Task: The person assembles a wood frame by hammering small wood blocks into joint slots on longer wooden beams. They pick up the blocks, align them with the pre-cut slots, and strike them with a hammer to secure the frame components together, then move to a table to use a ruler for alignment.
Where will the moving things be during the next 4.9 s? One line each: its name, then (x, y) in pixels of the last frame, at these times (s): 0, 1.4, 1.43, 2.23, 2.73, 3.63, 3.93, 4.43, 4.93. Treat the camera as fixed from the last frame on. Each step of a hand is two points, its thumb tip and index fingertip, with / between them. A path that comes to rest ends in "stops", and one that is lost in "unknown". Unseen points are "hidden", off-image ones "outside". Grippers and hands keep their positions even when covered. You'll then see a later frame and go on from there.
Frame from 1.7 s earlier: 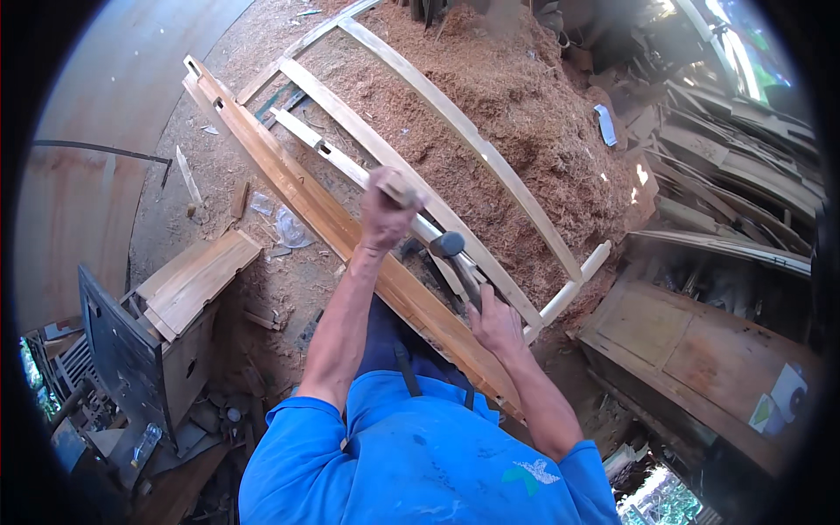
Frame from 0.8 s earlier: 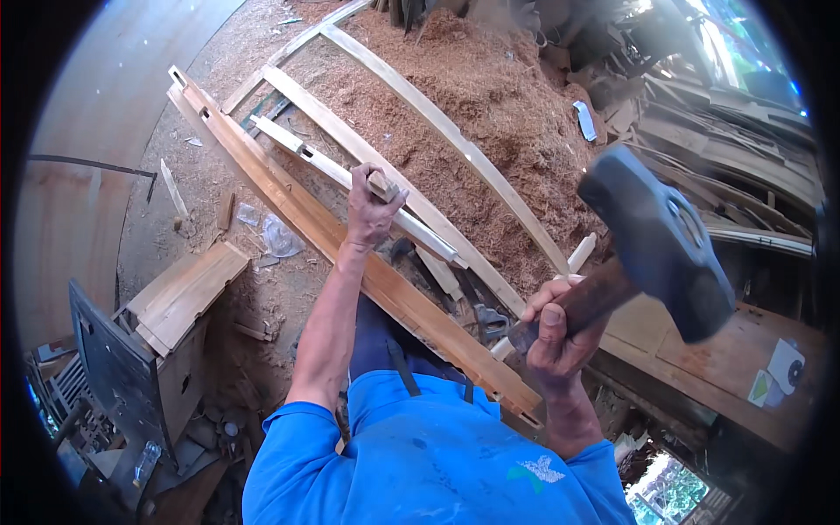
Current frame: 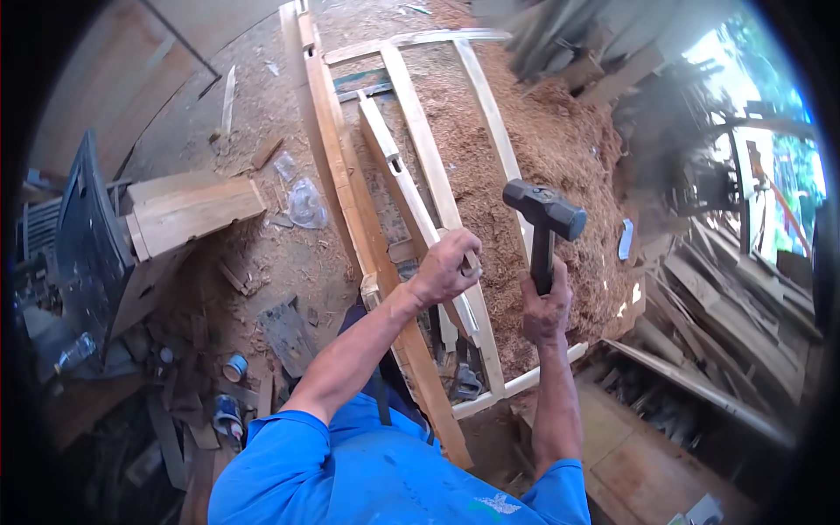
short sledge hammer with wooden handle: (543, 232) (512, 164) (528, 164) (477, 358) (456, 373) (487, 341) (487, 341) (487, 341) (467, 374)
pale wooden board with mortise slots: (412, 210) (392, 201) (393, 200) (434, 237) (412, 229) (425, 201) (429, 204) (409, 205) (458, 220)
short wood block with tenons: (459, 259) (436, 253) (435, 253) (435, 260) (435, 260) (396, 261) (399, 265) (369, 232) (424, 199)
left hand: (478, 271)/(477, 251) (470, 283)/(480, 254) (472, 281)/(482, 250) (420, 290)/(448, 229) (392, 213)/(405, 205) (377, 197)/(385, 186) (385, 197)/(389, 191) (382, 197)/(406, 179) (454, 216)/(451, 185)
right hand: (526, 273)/(543, 261) (485, 202)/(492, 190) (491, 197)/(502, 187) (476, 382)/(480, 378) (446, 391)/(456, 392) (401, 238)/(416, 241) (402, 231)/(418, 237) (500, 334)/(513, 329) (454, 394)/(471, 387)

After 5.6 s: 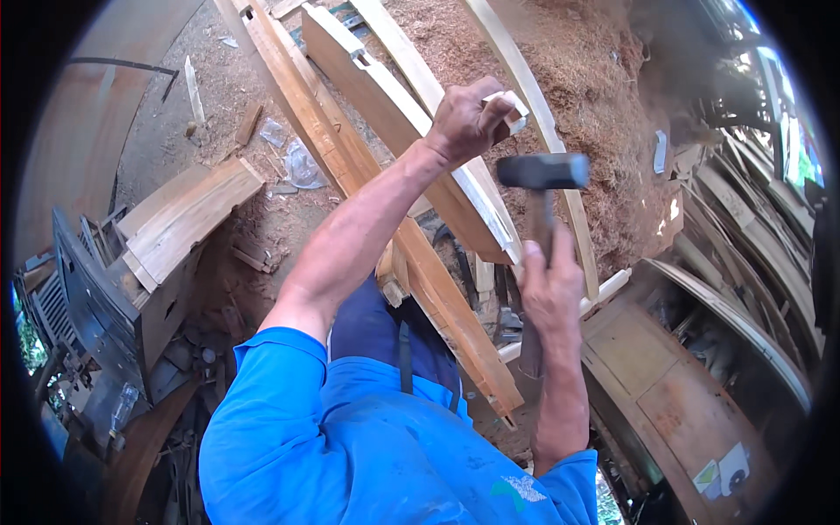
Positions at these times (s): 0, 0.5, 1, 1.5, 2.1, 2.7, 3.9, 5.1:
short sledge hammer with wooden handle: (541, 203) (565, 204) (571, 224) (537, 229) (659, 249) (699, 275) (501, 234) (554, 256)
pale wooden board with mortise slots: (407, 131) (394, 117) (403, 115) (406, 126) (408, 143) (408, 138) (406, 132) (390, 154)
short wood block with tenons: (499, 115) (495, 129) (500, 121) (504, 143) (498, 151) (495, 155) (491, 160) (426, 105)
left hand: (515, 100)/(509, 107) (498, 111)/(497, 118) (508, 71)/(502, 94) (507, 115)/(506, 127) (504, 103)/(504, 122) (520, 122)/(497, 137) (507, 170)/(498, 143) (390, 54)/(440, 66)
right hand: (535, 242)/(550, 217) (557, 255)/(580, 222) (558, 262)/(578, 250) (529, 275)/(548, 259) (615, 280)/(629, 274) (626, 274)/(642, 267) (496, 271)/(511, 268) (529, 286)/(552, 273)

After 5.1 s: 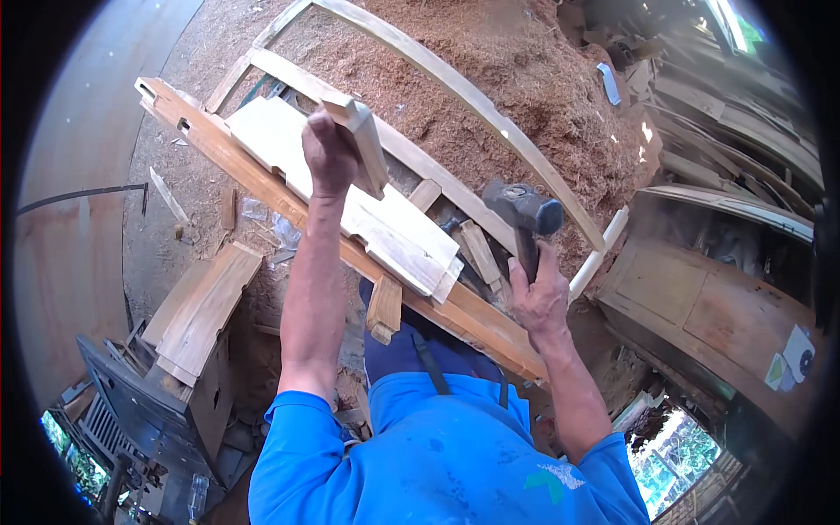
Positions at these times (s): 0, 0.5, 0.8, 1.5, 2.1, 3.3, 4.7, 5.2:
short sledge hammer with wooden handle: (524, 228) (530, 299) (513, 312) stops
short wood block with tenons: (358, 144) (290, 273) (288, 307) (364, 399) (401, 391) (397, 352) (360, 417) (418, 403)
short wood block with tenons: (480, 253) (480, 253) (480, 253) (485, 252) (401, 387) (388, 338) (363, 416) (424, 384)
pair of brown tenoned wood blocks: (278, 326) (278, 326) (278, 326) (278, 326) (278, 326) (273, 324) (321, 447) (388, 414)
left hand: (305, 120)/(355, 107) (256, 228)/(279, 232) (258, 258)/(275, 262) (351, 361)/(350, 361) (367, 372)/(370, 369) (282, 313)/(270, 330) (336, 467)/(329, 424) (408, 434)/(372, 393)
right hand: (516, 264)/(533, 244) (529, 323)/(540, 309) (514, 334)/(524, 321) (487, 271)/(501, 257) (428, 396)/(432, 370) (396, 359)/(406, 343) (383, 447)/(375, 396) (433, 443)/(438, 386)

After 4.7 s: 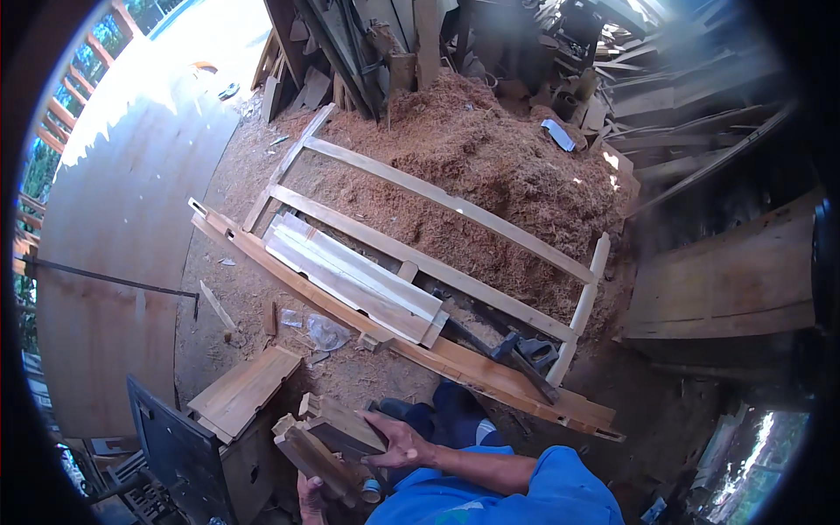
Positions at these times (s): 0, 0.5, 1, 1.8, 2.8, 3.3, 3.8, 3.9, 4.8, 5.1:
short wood block with tenons: (344, 427) (386, 408) (460, 363) (516, 233) (520, 426) (533, 455) (539, 447) (547, 450) (573, 435) (572, 424)
short wood block with tenons: (339, 413) (365, 400) (432, 360) (535, 227) (561, 414) (555, 457) (547, 448) (555, 448) (571, 439) (578, 421)
pair of brown tenoned wood blocks: (315, 459) (363, 412) (414, 331) (441, 222) (465, 397) (529, 430) (543, 424) (553, 426) (440, 388) (379, 426)
left hand: (328, 484)/(332, 453) (384, 443)/(362, 418) (439, 385)/(411, 341) (446, 268)/(415, 208) (486, 445)/(467, 373) (526, 462)/(534, 408) (552, 434)/(540, 401) (566, 436)/(552, 406) (434, 413)/(423, 369) (398, 434)/(362, 423)
right hand: (366, 460)/(357, 410) (406, 450)/(405, 395) (445, 392)/(464, 345) (476, 280)/(487, 263) (503, 451)/(523, 419) (513, 466)/(538, 447) (555, 458)/(549, 436) (560, 457)/(552, 438) (573, 440)/(573, 430) (565, 437)/(583, 413)

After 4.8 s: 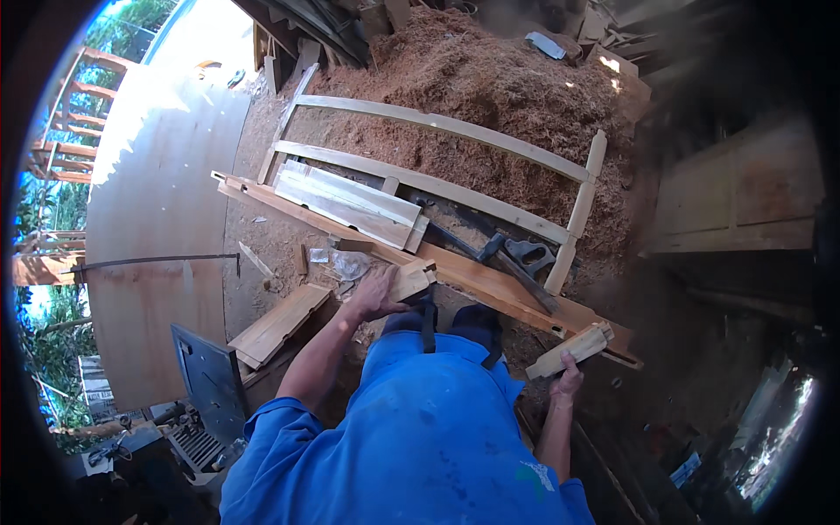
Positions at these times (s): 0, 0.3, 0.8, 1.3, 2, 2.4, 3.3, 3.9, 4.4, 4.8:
short wood block with tenons: (568, 348) (560, 331) hidden hidden (517, 447) (588, 432) (672, 471) (736, 446) (743, 453) (758, 439)
short wood block with tenons: (571, 354) (570, 332) hidden hidden (519, 453) (591, 436) (674, 474) (734, 453) (739, 461) (755, 446)
pair of brown tenoned wood blocks: (407, 282) (372, 332) (375, 324) (385, 321) (422, 322) (517, 373) (680, 357) (743, 423) (752, 432) (764, 423)
left hand: (406, 310)/(395, 267) (388, 340)/(363, 333) (387, 335)/(382, 327) (387, 334)/(383, 321) (424, 336)/(412, 313) (523, 390)/(504, 376) (685, 374)/(673, 355) (753, 417)/(742, 424) (765, 422)/(752, 432) (774, 413)/(764, 425)
right hand: (567, 353)/(572, 343) (550, 345)/(574, 320) (517, 415)/(532, 401) (483, 444)/(497, 440) (498, 456)/(507, 458) (587, 432)/(588, 432) (670, 473)/(667, 468) (736, 458)/(736, 447) (739, 466)/(741, 455) (757, 449)/(755, 440)

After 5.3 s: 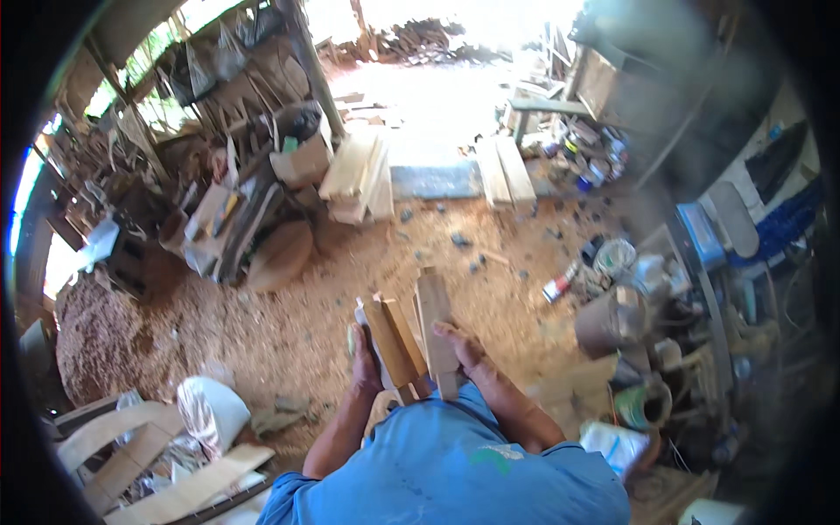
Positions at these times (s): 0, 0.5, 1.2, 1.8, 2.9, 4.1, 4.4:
short wood block with tenons: (424, 328) (421, 151) (450, 72) (503, 110) hidden (342, 39) (329, 40)
short wood block with tenons: (437, 328) (417, 155) (456, 70) (506, 107) hidden (342, 38) (328, 38)
pair of brown tenoned wood blocks: (392, 345) (408, 171) (420, 68) hidden hidden (331, 42) (316, 45)
left hand: (354, 329)/(391, 319) (411, 156)/(423, 165) (415, 58)/(422, 68) (406, 120)/(396, 135) (404, 95)/(396, 104) (334, 38)/(326, 44) (322, 42)/(313, 46)
right hand: (434, 328)/(428, 319) (418, 152)/(431, 150) (457, 64)/(449, 72) (504, 104)/(504, 111) (466, 83)/(469, 87) (342, 37)/(341, 39) (328, 37)/(329, 38)

